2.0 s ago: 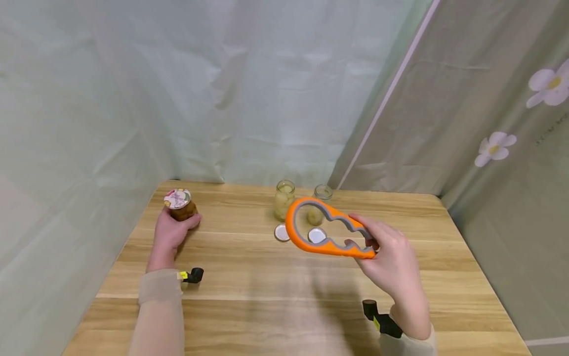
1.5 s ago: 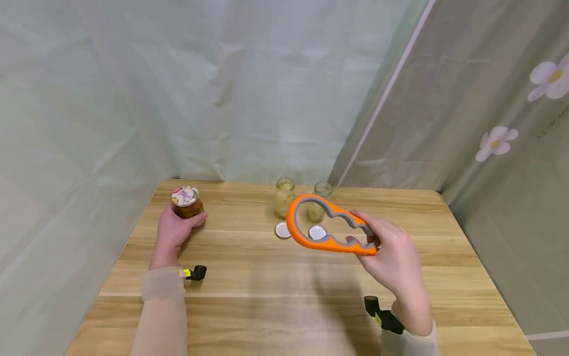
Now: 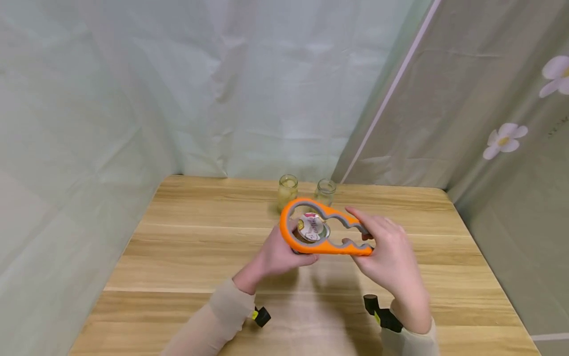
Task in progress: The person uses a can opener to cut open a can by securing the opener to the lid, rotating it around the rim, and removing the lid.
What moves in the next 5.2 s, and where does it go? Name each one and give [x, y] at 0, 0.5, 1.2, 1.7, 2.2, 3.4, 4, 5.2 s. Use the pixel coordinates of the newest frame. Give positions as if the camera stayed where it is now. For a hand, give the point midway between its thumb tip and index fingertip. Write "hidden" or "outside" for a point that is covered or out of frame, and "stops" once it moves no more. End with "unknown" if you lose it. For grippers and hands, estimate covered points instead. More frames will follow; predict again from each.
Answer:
orange and grey jar opener: [323, 228] [317, 238] [314, 233] [311, 231] [309, 231] [306, 235] [307, 237] [307, 243]
glass jar of brown sauce with red label: [307, 236] [315, 253] [313, 251] [312, 249] [309, 249] [309, 250] [309, 252] hidden
white jar lid with pink print: [310, 226] [323, 241] [324, 236] [321, 235] [317, 235] [315, 238] [315, 239] [316, 244]
left hand: [310, 244] [320, 255] [318, 252] [314, 249] [313, 247] [312, 250] [314, 252] [317, 257]
right hand: [337, 227] [338, 235] [335, 241] [331, 244] stops

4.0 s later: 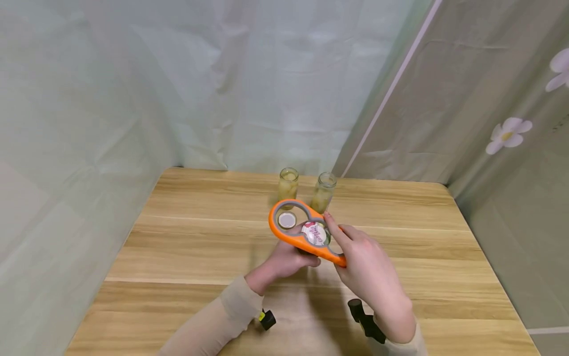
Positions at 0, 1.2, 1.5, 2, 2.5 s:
orange and grey jar opener: [307, 231] [307, 238] [308, 238] [312, 235] [323, 222]
glass jar of brown sauce with red label: [309, 246] hidden hidden [313, 247] [293, 222]
white jar lid with pink print: [315, 233] [316, 238] [317, 241] [322, 237] [333, 226]
left hand: [314, 246] [317, 251] [320, 252] [315, 254] [296, 231]
right hand: [324, 238] [327, 240] [327, 241] [331, 236] [341, 227]

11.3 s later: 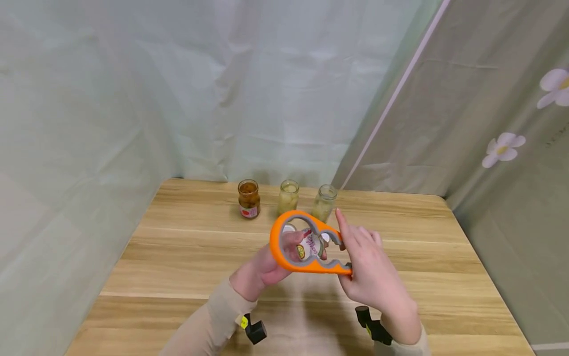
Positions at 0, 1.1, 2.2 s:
orange and grey jar opener: [309, 244] [317, 240] [349, 219]
white jar lid with pink print: [309, 246] [247, 228] [247, 228]
left hand: [304, 237] [240, 234] [234, 225]
right hand: [333, 241] [341, 236] [368, 226]

